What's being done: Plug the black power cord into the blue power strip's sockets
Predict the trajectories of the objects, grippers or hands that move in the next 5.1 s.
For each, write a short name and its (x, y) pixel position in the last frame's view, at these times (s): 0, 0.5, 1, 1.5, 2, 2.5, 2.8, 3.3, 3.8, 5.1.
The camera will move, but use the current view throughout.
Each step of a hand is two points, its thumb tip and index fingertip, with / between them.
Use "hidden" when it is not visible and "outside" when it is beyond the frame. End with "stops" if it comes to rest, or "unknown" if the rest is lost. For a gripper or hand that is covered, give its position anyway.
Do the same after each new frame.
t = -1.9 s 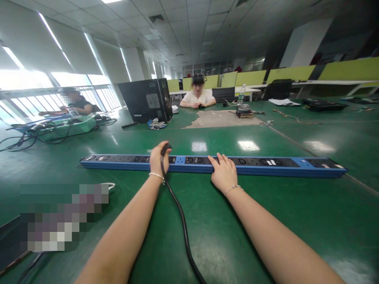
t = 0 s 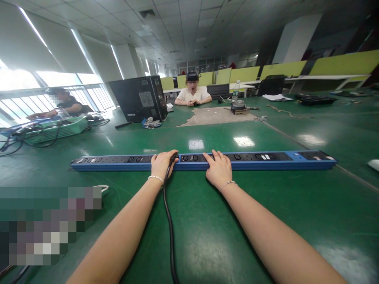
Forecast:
black power cord: (169, 214) (168, 209) (184, 206) (201, 206) (203, 206) (204, 211) (207, 208) (266, 210) (262, 212) (258, 195)
left hand: (177, 158)/(178, 153) (177, 159)/(177, 153) (198, 156)/(197, 150) (208, 155)/(206, 149) (207, 157)/(206, 152) (202, 165)/(201, 154) (204, 165)/(201, 154) (206, 165)/(201, 154) stops
right hand: (210, 167)/(204, 154) (216, 164)/(212, 153) (215, 164)/(211, 153) (214, 163)/(211, 153) (211, 163)/(207, 148) (206, 159)/(198, 152) (209, 155)/(203, 150) (252, 150)/(251, 145) (249, 156)/(246, 150) (248, 158)/(247, 151)

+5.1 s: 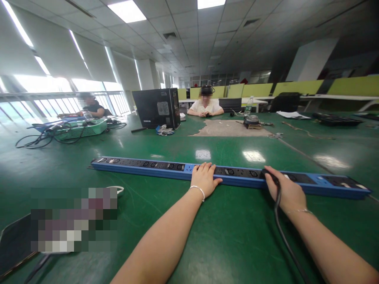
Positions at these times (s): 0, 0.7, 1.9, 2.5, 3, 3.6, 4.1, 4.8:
black power cord: (277, 219) (293, 230) (343, 250) (342, 250) (365, 258) (357, 260) (351, 257) (343, 254)
right hand: (266, 177)/(265, 168) (283, 171)/(282, 163) (309, 177)/(306, 170) (315, 176)/(312, 170) (333, 178)/(329, 172) (336, 176)/(332, 171) unknown

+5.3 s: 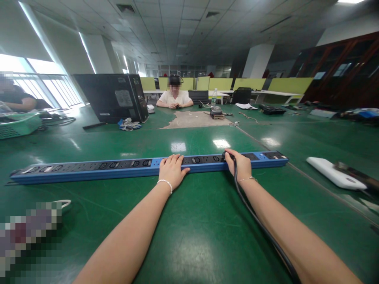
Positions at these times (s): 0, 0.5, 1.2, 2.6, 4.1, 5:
black power cord: (252, 211) (239, 212) (222, 211) (191, 213) (147, 221) (151, 223)
left hand: (188, 168)/(183, 157) (187, 168)/(182, 157) (187, 167)/(181, 157) (186, 164)/(187, 154) (157, 159)/(157, 154) (159, 164)/(157, 157)
right hand: (227, 154)/(224, 150) (226, 158)/(224, 152) (196, 153)/(194, 150) (191, 165)/(189, 153) (193, 167)/(186, 160) (192, 167)/(186, 159)

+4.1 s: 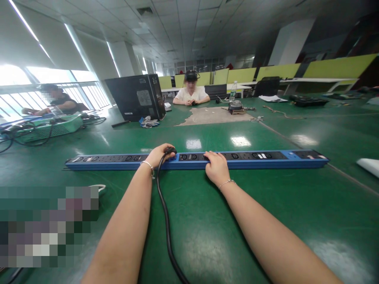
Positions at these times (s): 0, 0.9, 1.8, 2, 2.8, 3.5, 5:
black power cord: (165, 211) (169, 213) (150, 215) (150, 218) (152, 221) (164, 217) (202, 215)
left hand: (175, 154)/(174, 150) (176, 159)/(174, 153) (145, 153)/(144, 148) (145, 157)/(145, 151) (146, 159)/(146, 153) (169, 155)/(168, 148) (207, 155)/(204, 149)
right hand: (209, 164)/(202, 156) (209, 163)/(202, 155) (209, 163)/(202, 156) (209, 163)/(202, 157) (209, 163)/(202, 157) (209, 164)/(202, 157) (219, 160)/(213, 151)

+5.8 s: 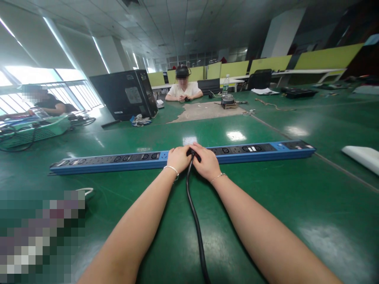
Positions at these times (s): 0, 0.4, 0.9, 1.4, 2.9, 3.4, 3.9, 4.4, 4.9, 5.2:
black power cord: (195, 215) (196, 214) (208, 207) (258, 209) (297, 212) (298, 210) (309, 210) (312, 210) (318, 213) (306, 211)
left hand: (191, 153)/(193, 149) (191, 160)/(188, 148) (195, 161)/(188, 147) stops
right hand: (195, 157)/(189, 147) (194, 155)/(189, 149) (208, 142)/(207, 135) (240, 143)/(237, 139) (274, 143)/(272, 138) (280, 141)/(278, 136) (285, 141)/(284, 135) (283, 144)/(280, 139) (294, 139)/(292, 133) (276, 141)/(272, 137)

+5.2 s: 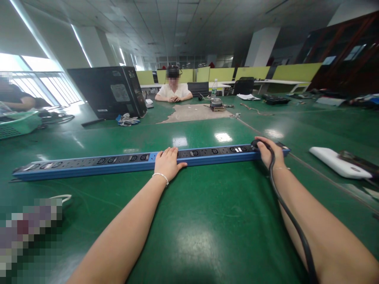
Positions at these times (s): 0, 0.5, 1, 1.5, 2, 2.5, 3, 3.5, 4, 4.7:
black power cord: (284, 205) (277, 206) (273, 203) (247, 205) (243, 210) (226, 209) (199, 206) (193, 206) (191, 204) (156, 207)
left hand: (186, 163)/(178, 149) (186, 163)/(179, 149) (186, 163)/(179, 149) (186, 163)/(178, 149) (186, 163)/(178, 149) (185, 162)/(179, 149) (182, 161)/(178, 146) (184, 160)/(187, 146) (185, 155)/(188, 148) (153, 148)/(154, 143)
right hand: (259, 143)/(256, 139) (255, 147)/(252, 141) (259, 138)/(256, 133) (227, 146)/(225, 141) (224, 150)/(222, 144) (194, 147)/(191, 143) (183, 148)/(181, 144) (187, 159)/(186, 146) (192, 162)/(188, 149) (192, 162)/(187, 150)

